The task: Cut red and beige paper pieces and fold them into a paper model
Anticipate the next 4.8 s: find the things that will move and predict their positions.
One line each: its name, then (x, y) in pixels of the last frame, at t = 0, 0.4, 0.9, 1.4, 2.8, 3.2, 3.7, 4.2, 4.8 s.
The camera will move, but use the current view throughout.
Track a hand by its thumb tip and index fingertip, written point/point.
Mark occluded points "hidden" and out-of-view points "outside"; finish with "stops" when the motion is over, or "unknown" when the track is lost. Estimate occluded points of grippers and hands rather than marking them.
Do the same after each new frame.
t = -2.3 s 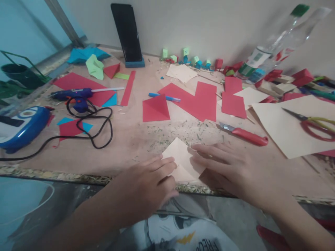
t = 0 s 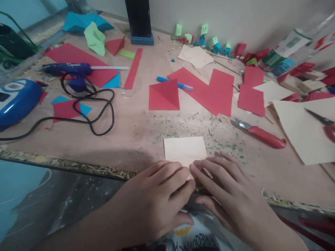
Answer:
left hand: (196, 216)/(194, 182) (197, 220)/(194, 182) (196, 221)/(196, 182) (197, 217)/(194, 176) (189, 204)/(186, 176) (189, 205)/(188, 176) (190, 204)/(191, 173) (189, 203)/(193, 171) (187, 201)/(192, 170)
right hand: (195, 195)/(191, 170) (202, 199)/(194, 177) (211, 180)/(200, 167) (223, 164)/(213, 156) (207, 169)/(198, 171) (203, 178)/(193, 166) (200, 180)/(194, 166) (202, 179)/(194, 165) (200, 184)/(193, 164)

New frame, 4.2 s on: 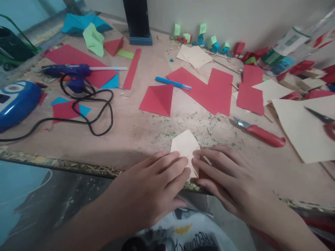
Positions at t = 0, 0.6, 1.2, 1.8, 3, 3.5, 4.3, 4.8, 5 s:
small folded beige paper: (185, 151) (185, 150) (186, 152) (186, 152) (186, 152) (186, 153) (189, 157) (183, 153) (183, 154)
right hand: (201, 178)/(192, 164) (198, 183)/(192, 163) (211, 181)/(196, 174) (212, 182)/(194, 175) (216, 187)/(194, 179) (209, 171)/(198, 161) (205, 156)/(194, 148) (199, 171)/(186, 161) (206, 169)/(187, 157)

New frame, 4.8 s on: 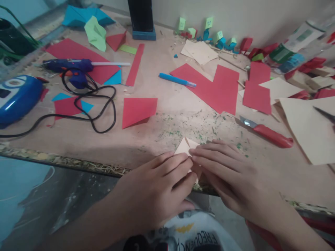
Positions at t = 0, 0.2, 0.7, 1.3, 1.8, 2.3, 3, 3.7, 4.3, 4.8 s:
small folded beige paper: (188, 153) (188, 153) (189, 156) (190, 155) (188, 155) (186, 154) (189, 155) (194, 163) (195, 162) (193, 164)
left hand: (196, 203)/(198, 174) (194, 201)/(195, 173) (192, 201)/(195, 173) (192, 200)/(196, 173) (193, 199)/(193, 175) (194, 201)/(192, 177) (196, 203)/(195, 178) (186, 176)/(194, 155) (187, 176)/(194, 155) (189, 182)/(194, 154)
right hand: (205, 171)/(191, 161) (212, 170)/(192, 157) (214, 169)/(192, 151) (213, 172)/(193, 152) (199, 157)/(187, 141) (196, 157)/(186, 144) (209, 162)/(195, 148) (207, 174)/(197, 162) (206, 177)/(198, 168) (207, 175)/(196, 166)

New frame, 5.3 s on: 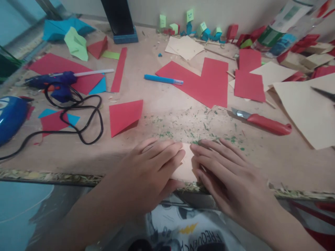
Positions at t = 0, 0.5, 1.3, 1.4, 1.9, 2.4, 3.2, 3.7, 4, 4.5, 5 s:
small folded beige paper: (186, 163) (188, 163) (187, 165) (188, 167) (214, 105) (197, 116) (199, 115) (201, 106) (200, 107) (198, 109) (196, 112)
left hand: (181, 179)/(185, 154) (177, 168)/(187, 152) (181, 159)/(185, 157) (183, 159)/(187, 156) (215, 98)/(203, 72) (199, 97)/(195, 104) (201, 98)/(192, 106) (202, 102)/(194, 109) (197, 102)/(191, 108) (205, 110)/(193, 93) (202, 110)/(192, 109)
right hand: (201, 171)/(193, 165) (203, 164)/(194, 157) (199, 152)/(196, 154) (203, 153)/(198, 156) (225, 90)/(205, 104) (206, 94)/(200, 116) (212, 96)/(204, 116) (205, 101)/(203, 118) (204, 106)/(210, 119) (202, 110)/(208, 123) (224, 87)/(190, 104)

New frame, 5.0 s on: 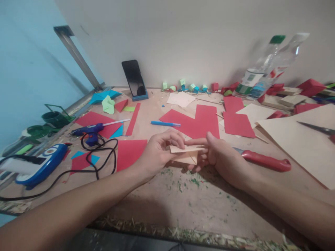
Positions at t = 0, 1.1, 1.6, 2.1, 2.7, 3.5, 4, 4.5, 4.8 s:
small folded beige paper: (185, 154) (189, 148) (187, 144) (187, 145) (186, 147) (184, 145) (186, 148) stops
left hand: (189, 152)/(182, 152) (189, 144)/(181, 153) (185, 137)/(181, 147) (185, 138)/(180, 149) (183, 136)/(178, 148) (181, 133)/(178, 145) (182, 136)/(178, 150) (184, 136)/(178, 149) (182, 135)/(176, 151)
right hand: (201, 137)/(183, 146) (188, 148)/(191, 157) (188, 146)/(187, 155) (187, 148)/(187, 158) (195, 146)/(195, 159) (196, 146)/(192, 151) (197, 145)/(190, 143) (197, 147)/(187, 149) (198, 145)/(190, 153)

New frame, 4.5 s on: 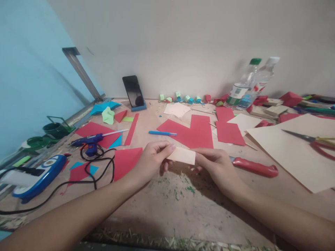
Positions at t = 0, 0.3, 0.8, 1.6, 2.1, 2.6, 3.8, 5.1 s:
small folded beige paper: (182, 155) (181, 155) (183, 157) (188, 163) (187, 157) (185, 151) (186, 151) (193, 152)
left hand: (178, 145)/(174, 157) (177, 145)/(172, 159) (179, 147)/(174, 161) (183, 153)/(174, 169) (180, 149)/(174, 161) (183, 149)/(174, 158) (187, 155)/(180, 161) (187, 163)/(178, 177)
right hand: (191, 155)/(182, 157) (191, 154)/(185, 160) (189, 153)/(194, 172) (187, 155)/(187, 169) (184, 154)/(182, 167) (182, 157)/(181, 175) (179, 160)/(185, 177) (189, 152)/(188, 163)

